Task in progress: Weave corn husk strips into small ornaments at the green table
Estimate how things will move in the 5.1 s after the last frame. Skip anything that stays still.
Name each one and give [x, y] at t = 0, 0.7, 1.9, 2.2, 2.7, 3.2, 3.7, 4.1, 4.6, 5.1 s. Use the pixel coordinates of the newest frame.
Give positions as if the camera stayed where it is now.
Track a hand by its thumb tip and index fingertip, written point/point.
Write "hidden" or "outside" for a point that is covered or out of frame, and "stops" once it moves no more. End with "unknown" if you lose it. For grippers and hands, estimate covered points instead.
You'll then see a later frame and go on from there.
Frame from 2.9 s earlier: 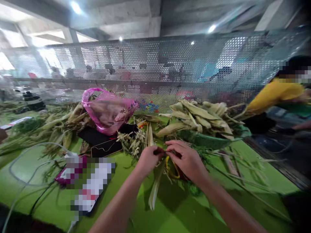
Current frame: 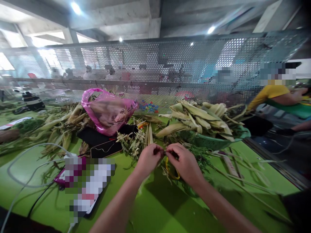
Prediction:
pale corn husk strip bundle: [163, 153] [165, 153] [157, 160] [158, 161] [162, 160] [166, 157] [164, 153] [167, 148] [161, 144] [158, 143]
left hand: [161, 153]/[164, 153] [166, 153]/[164, 151] [158, 142]/[157, 146] [159, 144]/[158, 147] [163, 144]/[161, 147] [170, 151]/[169, 153] [165, 152]/[164, 152] [166, 150]/[167, 150] [161, 146]/[161, 149] [158, 144]/[157, 149]
right hand: [169, 152]/[167, 153] [168, 152]/[167, 153] [170, 154]/[174, 159] [166, 153]/[168, 157] [164, 152]/[165, 152] [171, 149]/[171, 148] [170, 150]/[168, 149] [169, 151]/[167, 151] [170, 158]/[169, 156] [201, 168]/[198, 161]

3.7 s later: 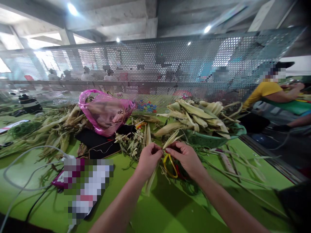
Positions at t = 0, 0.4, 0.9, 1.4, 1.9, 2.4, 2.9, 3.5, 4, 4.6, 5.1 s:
pale corn husk strip bundle: [161, 153] [165, 147] [159, 144] [155, 142] [151, 143] [148, 149] [147, 150] [151, 151] [151, 153] [148, 150] [158, 141]
yellow and red handled scissors: [172, 164] [172, 164] [172, 164] [172, 164] [168, 164] [178, 185] [181, 195] [167, 175] [165, 172] [179, 165] [179, 175]
left hand: [163, 151]/[161, 152] [163, 149]/[165, 149] [159, 145]/[158, 149] [156, 144]/[155, 149] [153, 142]/[152, 146] [150, 140]/[149, 144] [149, 139]/[148, 144] [153, 141]/[152, 144] [154, 142]/[152, 146] [150, 140]/[150, 142] [159, 144]/[157, 146]
right hand: [167, 149]/[165, 148] [166, 150]/[165, 151] [168, 157]/[167, 155] [198, 166]/[195, 159] [177, 169]/[175, 159] [185, 194]/[179, 178] [184, 204]/[177, 175] [166, 176]/[168, 161] [165, 170]/[167, 158] [179, 163]/[181, 155] [167, 138]/[166, 137]

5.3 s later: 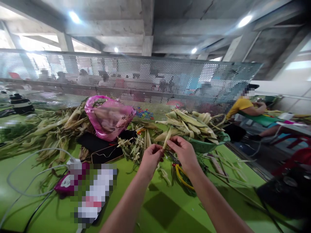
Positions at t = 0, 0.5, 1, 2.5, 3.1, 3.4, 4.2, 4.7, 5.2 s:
pale corn husk strip bundle: [164, 146] [163, 147] [161, 146] [163, 150] [167, 148] [166, 149] [162, 154] [160, 149] [167, 140]
left hand: [166, 150]/[164, 151] [166, 149]/[162, 150] [161, 146]/[159, 148] [165, 152]/[166, 150] [169, 150]/[166, 151] [167, 149]/[164, 151] [164, 148]/[159, 149] [147, 139]/[143, 133] [162, 153]/[162, 158]
right hand: [167, 140]/[168, 143] [171, 144]/[171, 147] [166, 150]/[168, 153] [165, 152]/[164, 152] [171, 146]/[170, 147] [171, 148]/[171, 150] [170, 146]/[166, 146] [172, 153]/[168, 151] [179, 144]/[180, 134]

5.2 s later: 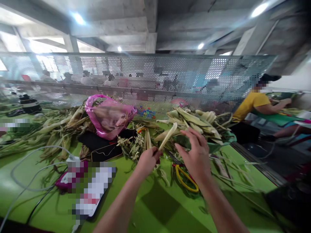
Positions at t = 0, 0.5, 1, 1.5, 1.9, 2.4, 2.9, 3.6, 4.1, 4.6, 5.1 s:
pale corn husk strip bundle: [166, 140] [175, 144] [171, 146] [166, 148] [170, 151] [171, 149] [172, 149] [166, 146] [157, 146] stops
left hand: [160, 152]/[161, 158] [166, 155]/[164, 160] [165, 151]/[165, 157] unknown
right hand: [177, 143]/[179, 134] [177, 142]/[178, 148] [173, 145]/[176, 144] [172, 147]/[173, 141] [183, 140]/[183, 141] [183, 140]/[185, 142] [187, 140]/[191, 141] [176, 145]/[177, 140] [166, 149]/[164, 151] [161, 157]/[162, 160] [177, 145]/[167, 153]

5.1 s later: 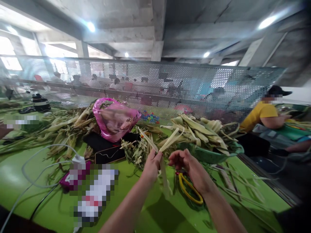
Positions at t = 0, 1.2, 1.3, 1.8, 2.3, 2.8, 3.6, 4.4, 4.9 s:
pale corn husk strip bundle: [161, 151] [171, 162] [172, 165] [171, 163] [171, 163] [165, 155] [167, 154] [169, 155] [167, 153]
left hand: [164, 152]/[163, 155] [177, 164]/[178, 164] [179, 166]/[180, 167] [179, 164]/[179, 162] [177, 165]/[175, 169] [166, 154]/[166, 159] [170, 155]/[170, 158] [172, 159]/[173, 160] [170, 155]/[170, 155]
right hand: [182, 152]/[171, 160] [172, 154]/[172, 152] [172, 154]/[172, 153] [174, 155]/[174, 151] [171, 154]/[171, 151] [170, 155]/[169, 155] [172, 156]/[169, 152] [172, 156]/[168, 154] [180, 151]/[174, 151]

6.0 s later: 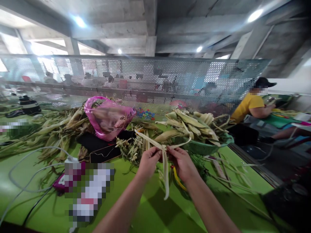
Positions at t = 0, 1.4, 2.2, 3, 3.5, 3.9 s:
pale corn husk strip bundle: [164, 149] [159, 146] [158, 153] [160, 152] [159, 151] [160, 148]
left hand: [164, 151]/[166, 151] [160, 148]/[161, 148] [158, 152]/[158, 154] [157, 146]/[160, 151] [154, 145]/[155, 149] [158, 146]/[156, 154]
right hand: [167, 147]/[167, 150] [166, 149]/[166, 148] [159, 160]/[154, 158] [166, 151]/[163, 150] [166, 152]/[157, 149] [162, 152]/[160, 151]

